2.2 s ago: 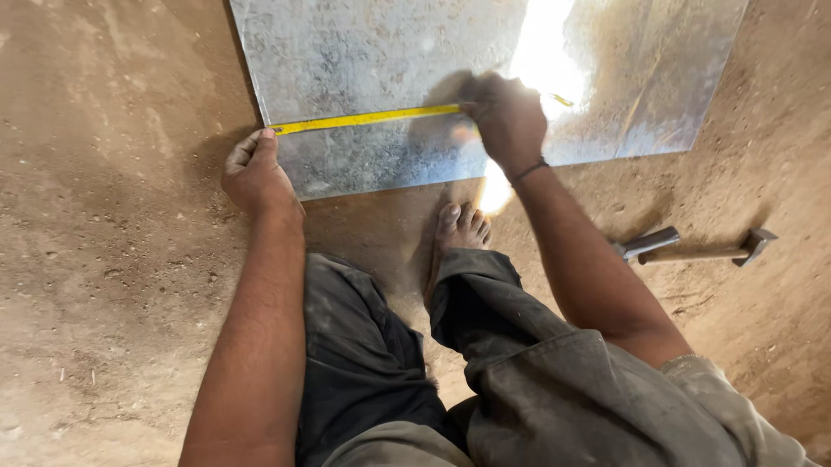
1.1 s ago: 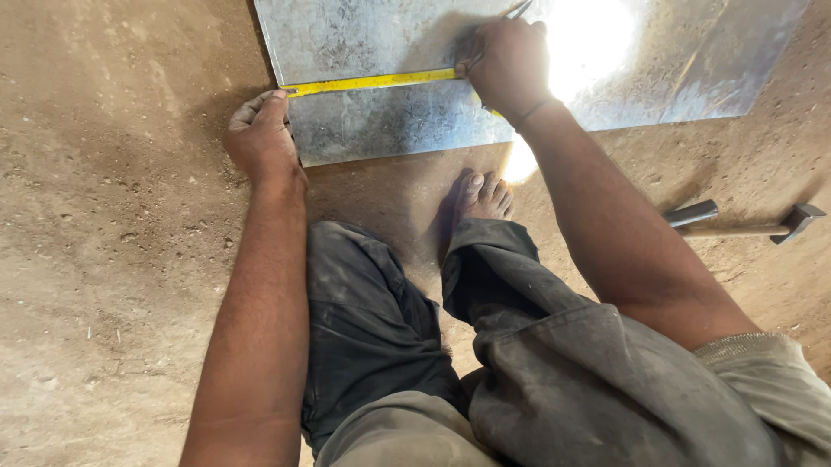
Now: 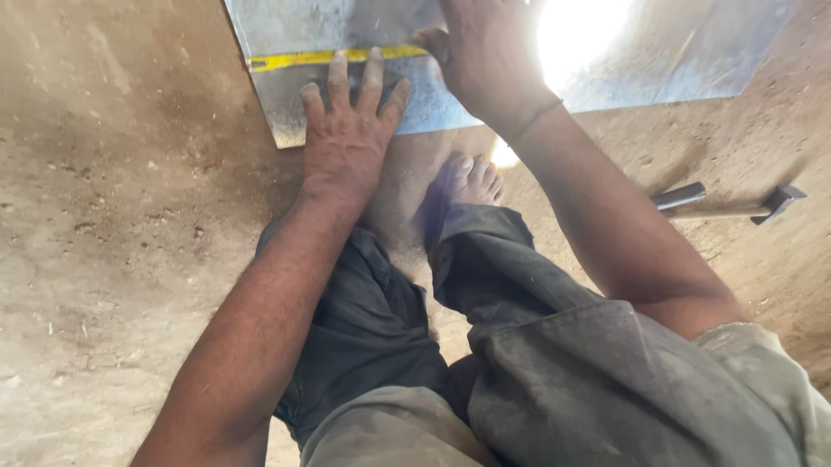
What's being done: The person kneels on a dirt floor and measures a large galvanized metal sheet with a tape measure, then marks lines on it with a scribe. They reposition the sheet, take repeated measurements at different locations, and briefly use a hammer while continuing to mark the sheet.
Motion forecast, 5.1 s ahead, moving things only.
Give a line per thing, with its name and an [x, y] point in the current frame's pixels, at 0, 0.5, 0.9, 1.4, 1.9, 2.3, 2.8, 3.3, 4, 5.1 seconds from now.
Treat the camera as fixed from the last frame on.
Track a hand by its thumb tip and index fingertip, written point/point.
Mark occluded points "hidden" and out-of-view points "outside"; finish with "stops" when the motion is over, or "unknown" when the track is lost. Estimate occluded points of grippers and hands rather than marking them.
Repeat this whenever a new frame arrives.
yellow tape measure: [415, 52] [438, 85] [436, 82] [435, 83] [433, 78] [432, 82] [433, 81] [429, 74] outside outside
thin metal scribe: hidden [405, 23] [398, 28] [392, 26] outside [393, 4] [391, 5] outside hidden hidden
left hand: [367, 124]/[404, 78] [365, 129]/[403, 79] [367, 131]/[401, 78] [365, 136]/[401, 79] [378, 123]/[402, 71] [374, 123]/[400, 74] [370, 128]/[398, 73] [377, 122]/[397, 73] outside outside
right hand: [425, 36]/[445, 7] [392, 48]/[396, 31] [387, 44]/[390, 33] [389, 50]/[383, 41] [390, 11]/outside [372, 34]/[377, 12] [374, 38]/[379, 16] outside outside outside

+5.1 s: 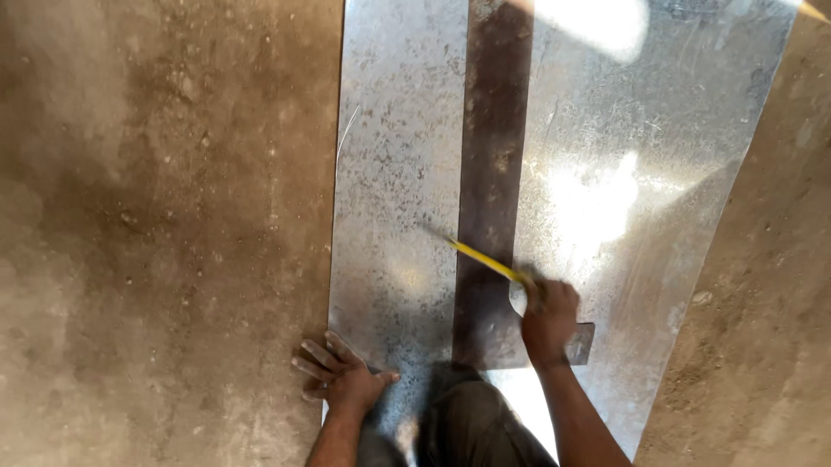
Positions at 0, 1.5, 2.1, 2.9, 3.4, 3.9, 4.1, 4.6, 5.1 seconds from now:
yellow tape measure: [527, 279] [432, 172] [431, 169] [422, 175] [470, 201] stops
thin metal scribe: hidden [447, 176] [440, 170] [454, 182] [454, 154] [453, 153] [449, 161] [455, 153] [455, 153]
left hand: [397, 375]/[321, 334] [340, 172]/[334, 177] [335, 174]/[333, 181] [414, 270]/[450, 202] [412, 266]/[447, 206] [413, 267]/[447, 207] [411, 262]/[449, 207] [409, 259]/[448, 207] [408, 251]/[447, 208]
right hand: [526, 281]/[531, 285] [438, 165]/[453, 169] [436, 169]/[451, 163] [431, 169]/[432, 152] [431, 165]/[442, 163] stops

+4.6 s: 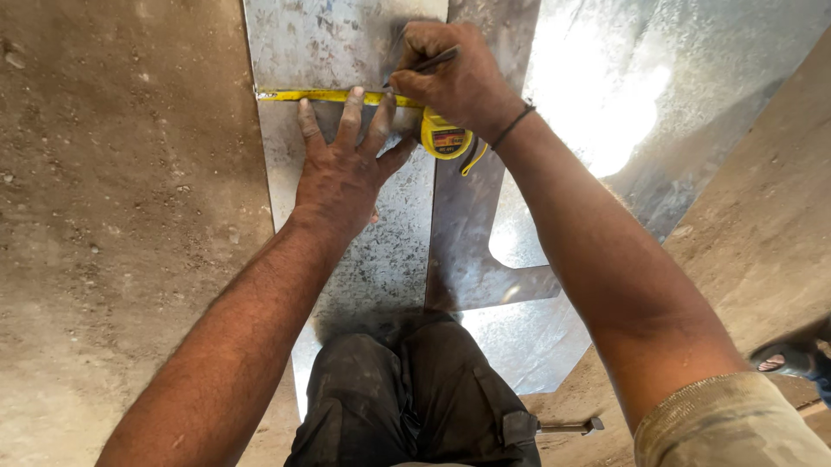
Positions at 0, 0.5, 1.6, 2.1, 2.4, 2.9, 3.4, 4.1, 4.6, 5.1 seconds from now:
yellow tape measure: [447, 135] [447, 137] [423, 100] [513, 204] [547, 228] [598, 264] [592, 268] stops
thin metal scribe: [426, 64] [425, 64] [431, 112] [523, 204] [566, 254] [568, 239] [453, 334] [496, 385] [470, 375] [473, 377]
dark L-shaped steel square: [500, 39] [500, 39] [500, 39] [500, 39] [471, 72] [468, 141] [409, 262] [397, 325] [390, 327] [391, 344]
left hand: [368, 206]/[415, 138] [366, 195]/[414, 138] [368, 191]/[407, 127] [382, 309]/[383, 234] [380, 317]/[377, 234] [385, 310]/[380, 225] [378, 359]/[365, 341] [368, 382]/[370, 389] [359, 392]/[359, 391] [357, 411]/[354, 409]
right hand: [391, 80]/[411, 80] [388, 86]/[408, 81] [415, 100]/[423, 99] [523, 200]/[535, 191] [570, 245]/[585, 236] [553, 240]/[558, 229] [431, 340]/[442, 328] [474, 380]/[491, 375] [469, 375]/[478, 369] [474, 379]/[478, 376]

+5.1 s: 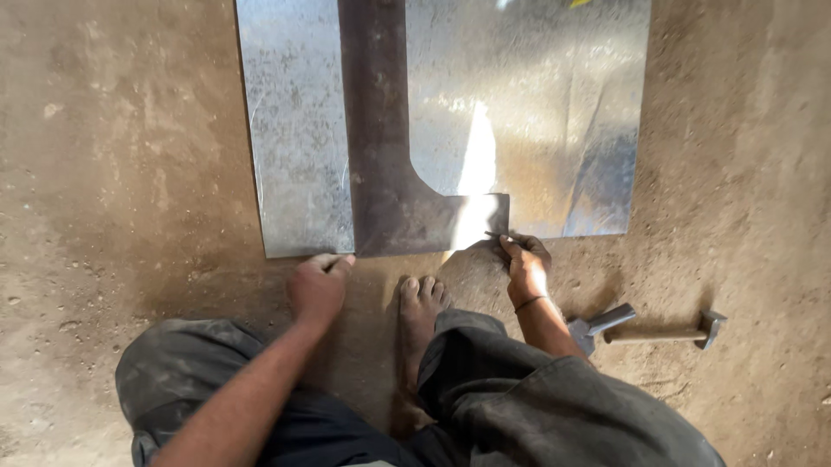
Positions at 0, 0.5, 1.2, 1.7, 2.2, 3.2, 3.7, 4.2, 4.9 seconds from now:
thin metal scribe: [503, 237] [502, 238] [505, 241] [517, 268] [500, 258] [493, 276] [492, 278] [485, 280] [491, 265]
dark L-shaped steel square: [377, 104] [374, 116] [372, 119] [368, 123] [367, 121] [379, 158] [378, 155] [376, 147] [369, 45]
left hand: [348, 260]/[345, 267] [352, 254]/[353, 260] [349, 258]/[353, 255] [328, 248]/[332, 254] [340, 244]/[338, 255] [355, 254]/[354, 263] stops
right hand: [504, 238]/[508, 235] [501, 237]/[507, 236] [505, 238]/[511, 239] [538, 244]/[515, 253] [492, 237]/[488, 241] [509, 243]/[496, 251] [503, 249]/[492, 254] [495, 247]/[492, 252] [490, 247]/[486, 248]

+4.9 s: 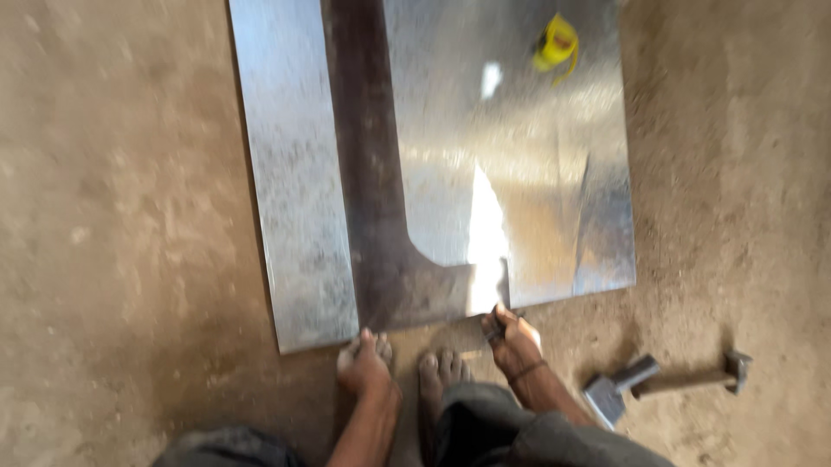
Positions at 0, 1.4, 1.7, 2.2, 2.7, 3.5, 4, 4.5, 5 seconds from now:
dark L-shaped steel square: [367, 136] [352, 87] [353, 88] [360, 126] [363, 139] [366, 154] [369, 163] [372, 170] [367, 135]
left hand: [365, 330]/[366, 335] [360, 331]/[360, 333] [361, 331]/[360, 335] [363, 328]/[361, 336] [365, 329]/[361, 337] [363, 326]/[363, 337] [365, 329]/[362, 339] [371, 344]/[370, 356] [365, 217]/[377, 253]
right hand: [500, 308]/[497, 309] [496, 304]/[491, 306] [497, 304]/[492, 307] [499, 304]/[494, 306] [502, 304]/[497, 308] [510, 308]/[501, 311] [422, 227]/[425, 201] [377, 156]/[355, 73] [376, 152]/[356, 78]

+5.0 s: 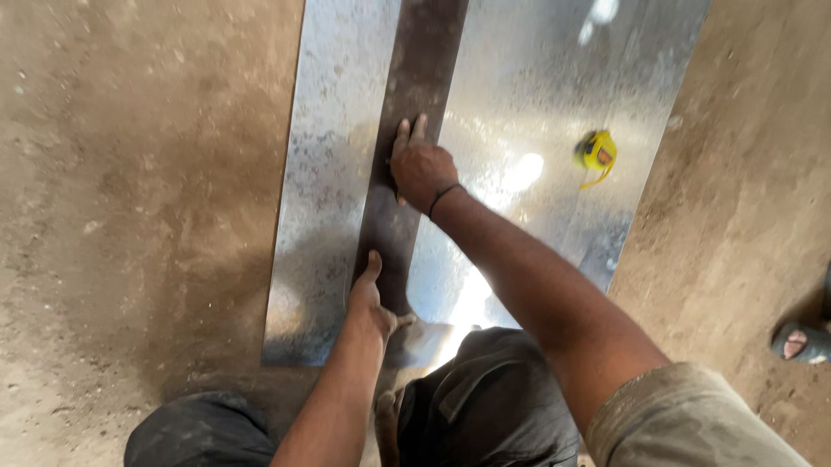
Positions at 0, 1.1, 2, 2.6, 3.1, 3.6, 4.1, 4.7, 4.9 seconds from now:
dark L-shaped steel square: [400, 175] [427, 34] outside outside outside outside outside outside outside
left hand: [375, 257]/[373, 279] [371, 229]/[360, 259] [373, 184]/[353, 197] outside outside outside outside outside outside
right hand: [404, 197]/[408, 120] outside outside outside outside outside outside outside outside

